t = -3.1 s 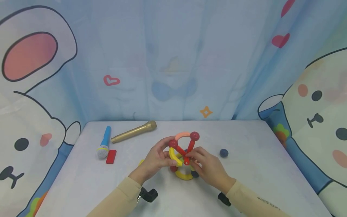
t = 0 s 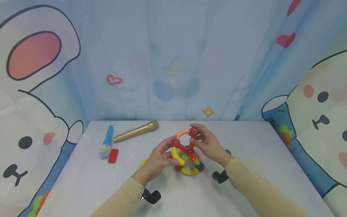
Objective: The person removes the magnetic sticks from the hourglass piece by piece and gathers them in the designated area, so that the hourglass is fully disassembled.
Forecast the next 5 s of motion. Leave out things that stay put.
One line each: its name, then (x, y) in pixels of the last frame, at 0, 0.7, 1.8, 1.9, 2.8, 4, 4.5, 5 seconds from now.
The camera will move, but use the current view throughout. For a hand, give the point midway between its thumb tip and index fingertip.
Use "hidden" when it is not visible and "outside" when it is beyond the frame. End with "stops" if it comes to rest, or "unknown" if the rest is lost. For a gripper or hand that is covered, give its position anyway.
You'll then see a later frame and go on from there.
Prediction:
yellow curved magnetic stick: (176, 157) (175, 158) (160, 157) (157, 161) (150, 167) (147, 171) stops
left hand: (188, 146) (186, 147) (172, 152) (168, 155) (161, 161) (176, 136) (187, 136) (190, 139)

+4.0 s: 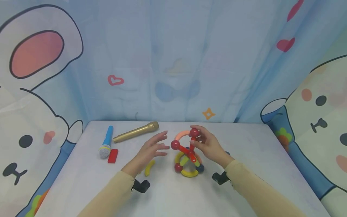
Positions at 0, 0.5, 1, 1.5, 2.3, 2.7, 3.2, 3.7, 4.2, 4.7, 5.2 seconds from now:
red magnetic ball: (194, 133) (193, 133) (194, 133) (195, 133) (196, 134) (197, 133) (201, 132) (233, 141) (237, 152) stops
left hand: (177, 137) (188, 137) (191, 140) (192, 142) stops
right hand: (199, 134) (199, 135) (200, 134) (201, 134) (200, 135) (201, 135) (204, 132) (238, 140) (243, 151) (243, 151) (245, 147)

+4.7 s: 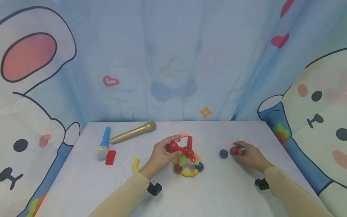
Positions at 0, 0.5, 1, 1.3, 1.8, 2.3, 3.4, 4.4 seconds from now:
red magnetic ball: (173, 146) (173, 147) (173, 147) (173, 147) (177, 149) (181, 151) (184, 152) (186, 152)
red straight magnetic stick: (192, 157) (192, 157) (192, 158) (192, 158) (197, 154) (200, 148) (198, 144) hidden
red straight magnetic stick: (190, 143) (190, 143) (190, 143) (190, 143) (189, 141) (188, 140) (185, 139) (185, 138)
right hand: (241, 149) (242, 145) (202, 154) (200, 152) (202, 146) (201, 144) (202, 141) (192, 152)

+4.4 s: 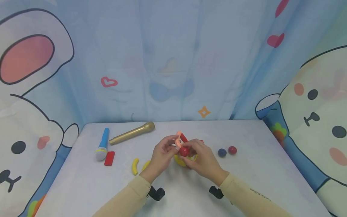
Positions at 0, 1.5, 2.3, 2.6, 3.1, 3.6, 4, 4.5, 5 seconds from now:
pink curved magnetic stick: (177, 140) (178, 140) (175, 142) (168, 146) (152, 159) (148, 162) (150, 163) (153, 157) (153, 155)
red magnetic ball: (184, 151) (187, 151) (190, 148) (192, 147) (218, 154) (235, 162) stops
left hand: (189, 141) (190, 141) (187, 142) (180, 147) (164, 159) (161, 162) (163, 161) (162, 157) (162, 154)
right hand: (191, 152) (193, 151) (196, 148) (198, 148) (222, 153) (241, 161) stops

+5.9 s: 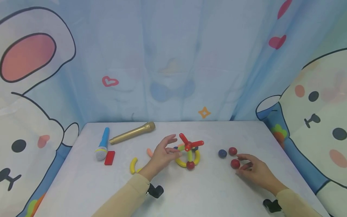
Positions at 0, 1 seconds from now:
left hand: (189, 142) (197, 142)
right hand: (244, 162) (203, 145)

